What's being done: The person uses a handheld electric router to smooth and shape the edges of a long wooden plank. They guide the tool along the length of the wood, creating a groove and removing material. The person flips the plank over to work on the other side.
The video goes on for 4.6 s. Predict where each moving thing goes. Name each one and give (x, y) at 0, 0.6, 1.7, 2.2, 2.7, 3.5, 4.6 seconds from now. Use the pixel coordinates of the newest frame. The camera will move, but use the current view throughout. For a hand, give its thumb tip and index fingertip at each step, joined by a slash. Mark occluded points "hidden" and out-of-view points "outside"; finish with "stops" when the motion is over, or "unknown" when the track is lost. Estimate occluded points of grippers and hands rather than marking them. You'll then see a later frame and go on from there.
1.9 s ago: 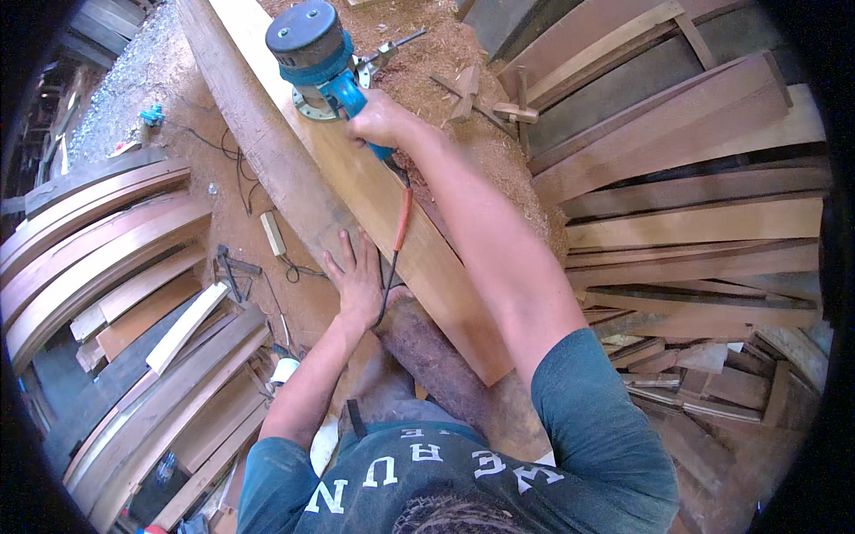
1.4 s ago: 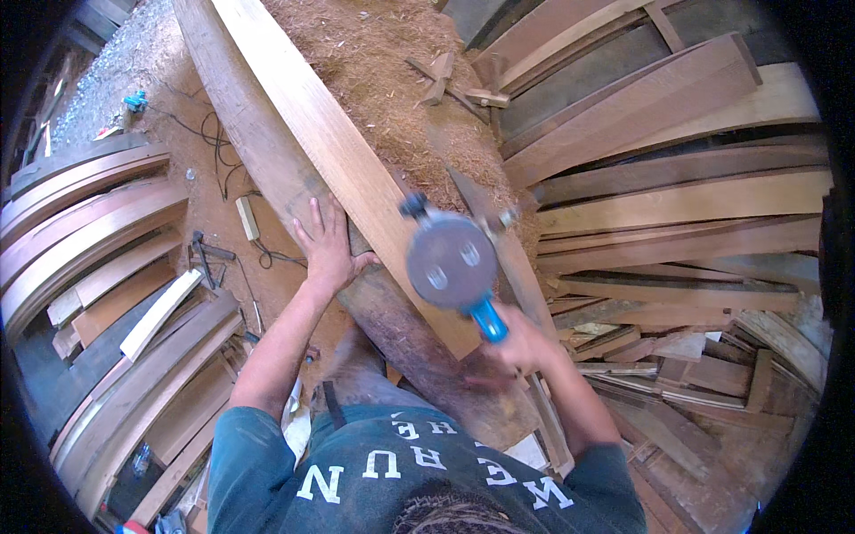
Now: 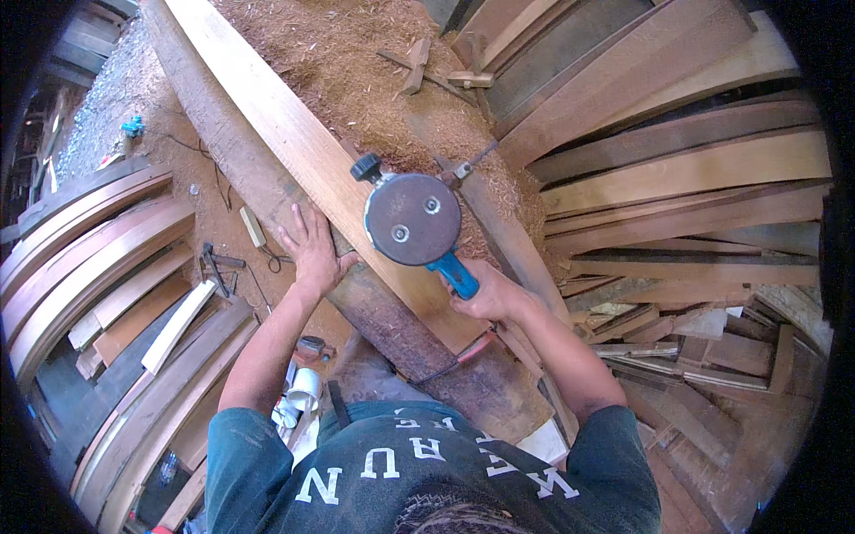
blue and grey electric router: (415, 224) (306, 98) (495, 325) (477, 306) (404, 214) (495, 336) (481, 314)
left hand: (358, 258)/(317, 206) (358, 257)/(319, 206) (350, 248)/(316, 198) (351, 254)/(316, 203) (350, 249)/(316, 199) (344, 248)/(313, 199) (340, 244)/(310, 198)
right hand: (454, 305)/(450, 283) (351, 183)/(348, 162) (522, 387)/(509, 355) (509, 363)/(505, 344) (452, 297)/(446, 278) (526, 399)/(516, 372) (517, 372)/(512, 355)

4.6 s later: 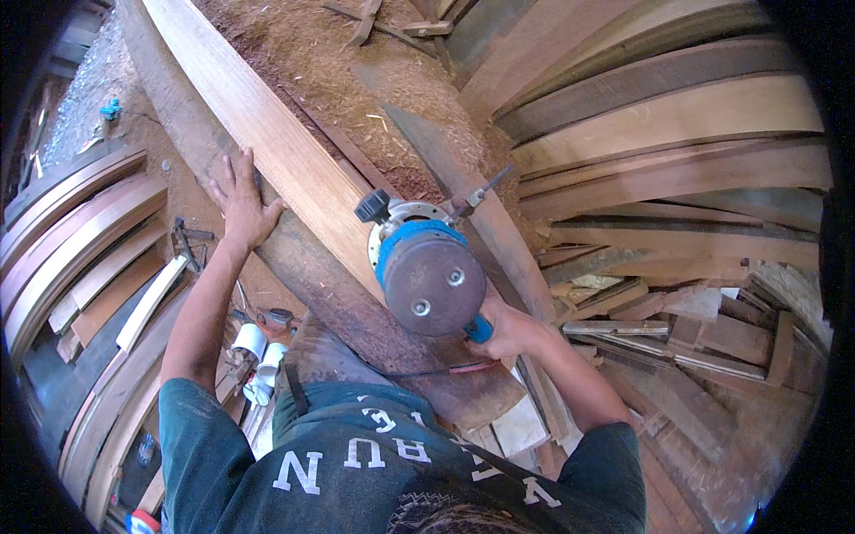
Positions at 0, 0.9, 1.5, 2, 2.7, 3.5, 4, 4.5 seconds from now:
blue and grey electric router: (427, 274) (333, 175) (445, 298) (313, 122) (246, 42) (222, 16) outside outside
left hand: (280, 200)/(246, 150) (278, 200)/(246, 153) (280, 199)/(244, 150) (300, 216)/(266, 162) (239, 171)/(217, 135) (196, 56)/(188, 62) (183, 76)/(183, 72) (130, 47)/(131, 50)
right hand: (471, 344)/(465, 324) (400, 275)/(389, 245) (481, 365)/(470, 338) (353, 215)/(356, 197) (271, 110)/(270, 91) (236, 71)/(238, 56) (199, 22)/(200, 12) (185, 13)/(189, 5)

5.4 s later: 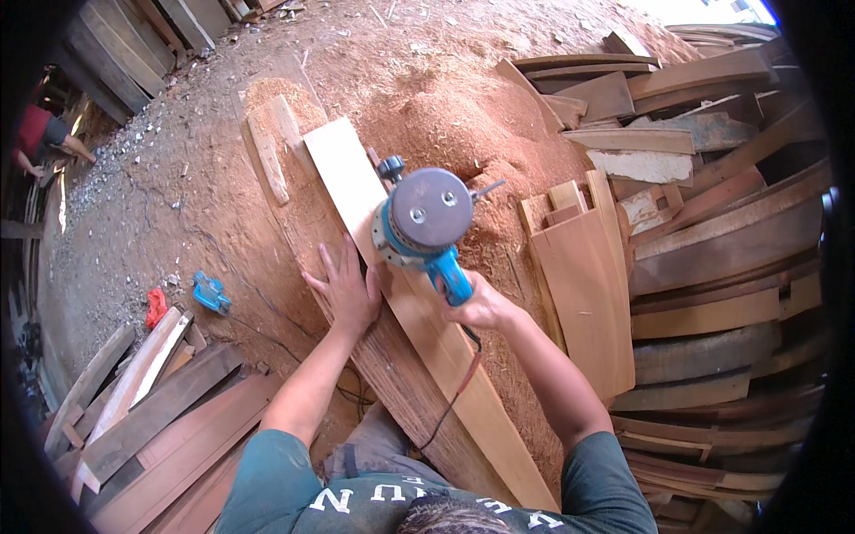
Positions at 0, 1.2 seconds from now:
blue and grey electric router: (425, 223) (545, 444)
left hand: (374, 268)/(346, 238) (439, 295)/(437, 258)
right hand: (443, 314)/(442, 297) (511, 502)/(522, 483)

